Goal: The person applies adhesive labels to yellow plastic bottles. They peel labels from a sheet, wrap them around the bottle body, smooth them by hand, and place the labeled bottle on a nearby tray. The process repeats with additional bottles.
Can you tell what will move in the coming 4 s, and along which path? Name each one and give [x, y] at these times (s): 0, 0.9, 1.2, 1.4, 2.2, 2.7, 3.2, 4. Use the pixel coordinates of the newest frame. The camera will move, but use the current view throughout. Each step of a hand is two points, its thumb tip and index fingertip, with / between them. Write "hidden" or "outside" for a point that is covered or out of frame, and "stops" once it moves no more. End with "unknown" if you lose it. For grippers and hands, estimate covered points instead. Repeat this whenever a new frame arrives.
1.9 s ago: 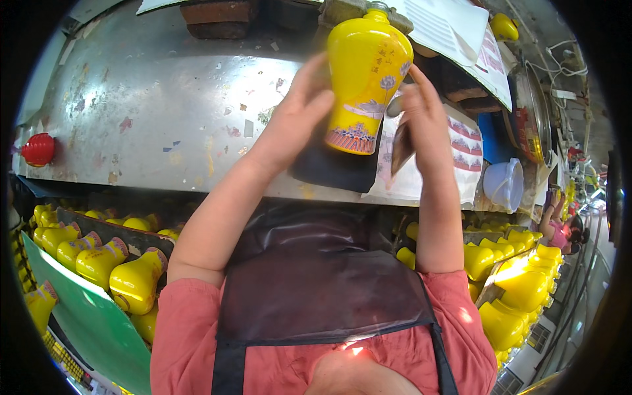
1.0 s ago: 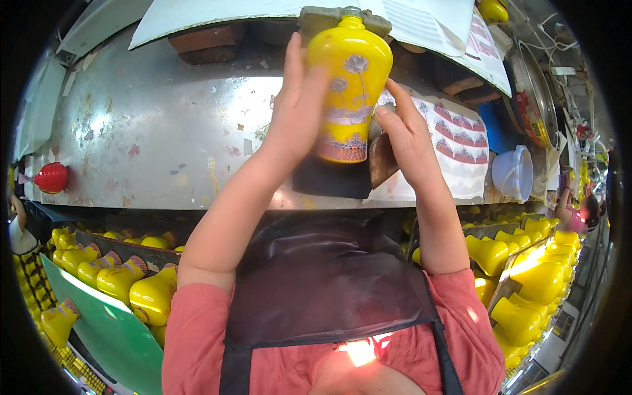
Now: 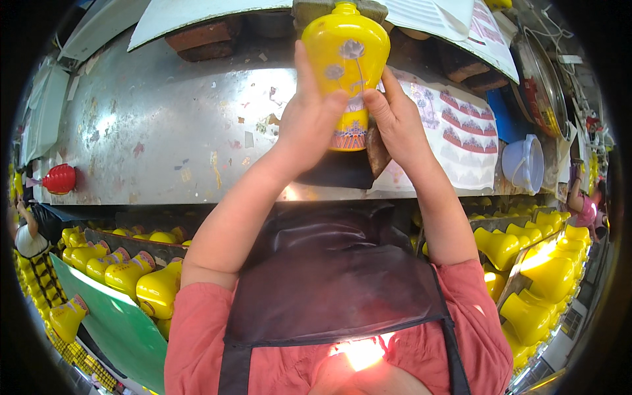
flat brown scraper: [377, 150] [388, 145] [387, 132] [401, 93] [388, 54] [365, 2] [381, 111] [380, 112]
left hand: [338, 95]/[293, 47] [359, 111]/[295, 49] [358, 110]/[294, 49] [326, 78]/[298, 49] [344, 94]/[295, 41] [349, 37]/[331, 19] [342, 23]/[337, 18] [338, 23]/[336, 22]
right hand: [363, 88]/[372, 60] [372, 88]/[374, 63] [390, 75]/[377, 65] [416, 77]/[405, 70] [382, 62]/[391, 35] outside [354, 68]/[375, 32] [351, 73]/[366, 20]

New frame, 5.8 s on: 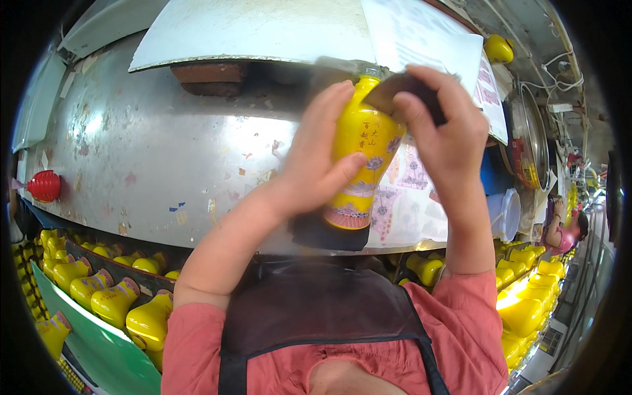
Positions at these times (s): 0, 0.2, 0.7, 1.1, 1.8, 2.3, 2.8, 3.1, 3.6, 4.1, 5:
yellow bottle with lotus decals: [362, 146] [364, 144] [357, 150] [365, 148] [358, 146] [361, 144] [353, 145] [352, 144] [350, 143] [353, 144] [360, 144]
flat brown scraper: [400, 96] [393, 99] [374, 142] [374, 152] [375, 170] [348, 216] [380, 169] [403, 135] [395, 131] [389, 168] hidden
left hand: [359, 158]/[350, 90] [360, 156]/[346, 86] [366, 96]/[361, 74] [369, 90]/[363, 73] [363, 99]/[355, 82] [349, 122]/[337, 83] [344, 138]/[314, 91] [363, 172]/[310, 97] [352, 190]/[312, 120] [340, 208]/[324, 149] [342, 199]/[327, 153]
right hand: [406, 103]/[410, 78] [400, 94]/[398, 69] [391, 167]/[380, 162] [346, 240]/[327, 227] [389, 195]/[386, 188] [371, 222]/[370, 225] [382, 177]/[396, 169] [401, 142]/[421, 126] [408, 139]/[411, 142] [392, 169]/[401, 154] [357, 231]/[344, 219]

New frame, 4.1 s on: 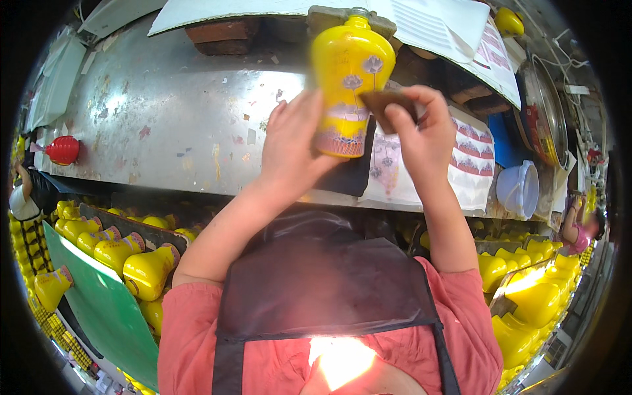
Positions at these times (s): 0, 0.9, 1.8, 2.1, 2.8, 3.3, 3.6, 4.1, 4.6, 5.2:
flat brown scraper: [387, 109] hidden [383, 123] [377, 118] [384, 112] [389, 115] [418, 69] hidden hidden [388, 99]
left hand: [341, 153]/[320, 87] [342, 143]/[322, 89] [348, 54]/[326, 30] [348, 45]/[343, 32] [343, 45]/[341, 32] [347, 39]/[348, 30] [352, 40]/[350, 32] [332, 21]/[345, 20] [356, 40]/[345, 32] [340, 66]/[325, 29]
right hand: [390, 108]/[400, 95] [351, 165]/[335, 146] [370, 79]/[387, 43] [359, 76]/[382, 45] [366, 72]/[359, 38] [366, 81]/[363, 38] [418, 40]/[414, 37] [340, 152]/[335, 142] [359, 168]/[341, 156] [398, 116]/[400, 106]

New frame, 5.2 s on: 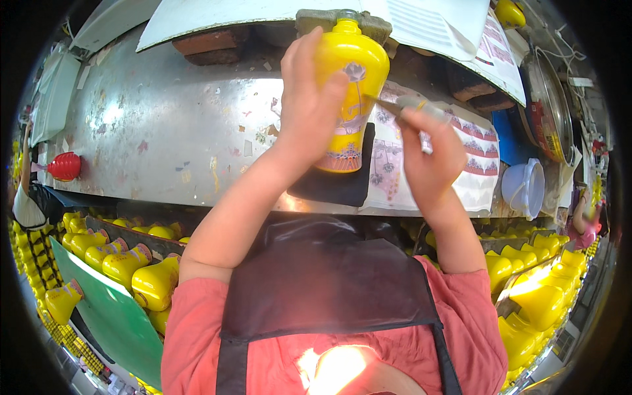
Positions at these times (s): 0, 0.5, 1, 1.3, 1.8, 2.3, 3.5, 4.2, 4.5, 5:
flat brown scraper: [385, 106] [386, 110] [364, 77] [362, 49] [400, 94] [391, 128] hidden [366, 16] [374, 37] [375, 112]
left hand: [333, 73]/[315, 33] [336, 94]/[297, 49] [361, 120]/[299, 52] [354, 129]/[299, 67] [343, 164]/[319, 92] [337, 158]/[309, 95] [346, 149]/[297, 79] [354, 56]/[326, 31] [317, 41]/[328, 34] [313, 37]/[329, 33]
right hand: [397, 123]/[399, 114] [389, 115]/[401, 97] [377, 78]/[374, 59] [374, 48]/[372, 27] [401, 89]/[414, 72] [387, 138]/[401, 125] [345, 159]/[324, 142] [373, 13]/outside [382, 32]/[379, 13] [376, 113]/[385, 96]

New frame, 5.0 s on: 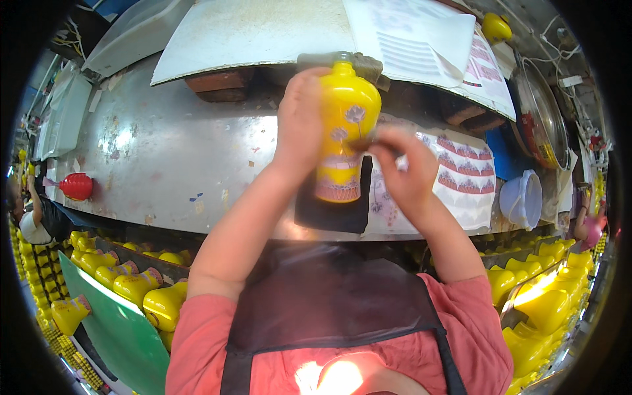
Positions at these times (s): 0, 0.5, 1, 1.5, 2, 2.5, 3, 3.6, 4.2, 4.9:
yellow bottle with lotus decals: [345, 128] [343, 128] [345, 143] [349, 165] [354, 203] [341, 131] [330, 126] [334, 130] [336, 131] [327, 125]
flat brown scraper: [370, 146] [390, 163] [399, 189] [399, 227] [402, 252] [384, 178] [455, 100] [418, 75] [409, 45] [570, 152]
translucent white cover sheet: [410, 41] [410, 41] [410, 41] [410, 41] [410, 41] [410, 41] [411, 33] outside [370, 11] [566, 82]
left hand: [313, 80]/[328, 73] [296, 90]/[337, 86] [311, 118]/[316, 87] [321, 137]/[332, 98] [378, 177]/[352, 131] [303, 125]/[329, 107] [333, 152]/[305, 105] [323, 149]/[306, 115] [326, 152]/[310, 115] [316, 143]/[303, 112]
right hand: [372, 147]/[379, 131] [391, 126]/[381, 119] [377, 146]/[382, 92] [382, 190]/[393, 122] [388, 221]/[412, 154] [378, 130]/[362, 112] [465, 61]/[468, 63] [411, 35]/[419, 40] [399, 19]/[405, 17] [582, 106]/[576, 99]

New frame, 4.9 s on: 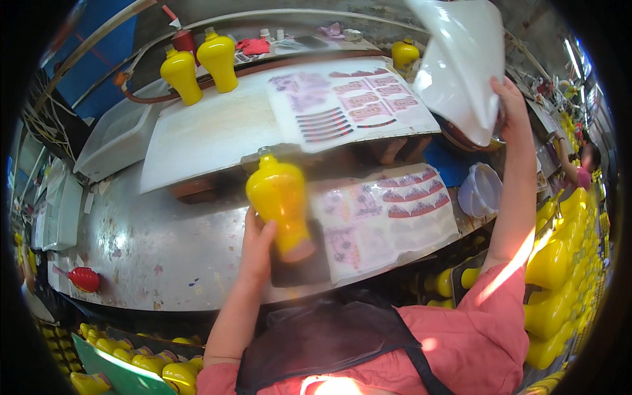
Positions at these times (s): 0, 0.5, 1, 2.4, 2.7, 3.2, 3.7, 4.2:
flat brown scraper: [499, 123] [451, 140] [407, 155] [384, 200] [367, 201] [337, 186] [335, 195] [325, 190]
translucent white cover sheet: [462, 67] [529, 103] [519, 135] hidden hidden hidden hidden hidden
thin red and blue decal strip: [376, 123] [376, 123] [376, 123] [328, 181] [301, 180] [286, 163] [289, 165] [283, 165]
left hand: [273, 221]/[260, 199] [270, 221]/[258, 201] [271, 223]/[257, 203] [278, 190]/[288, 172] [278, 190]/[293, 192] [262, 178]/[264, 169] [276, 161]/[281, 158] [269, 167]/[265, 173]
right hand: [490, 75]/[484, 73] [535, 100]/[531, 98] [401, 124]/[393, 119] [339, 166]/[346, 171] [309, 167]/[314, 173] [307, 155]/[309, 163] [300, 157]/[304, 158] [297, 160]/[301, 166]

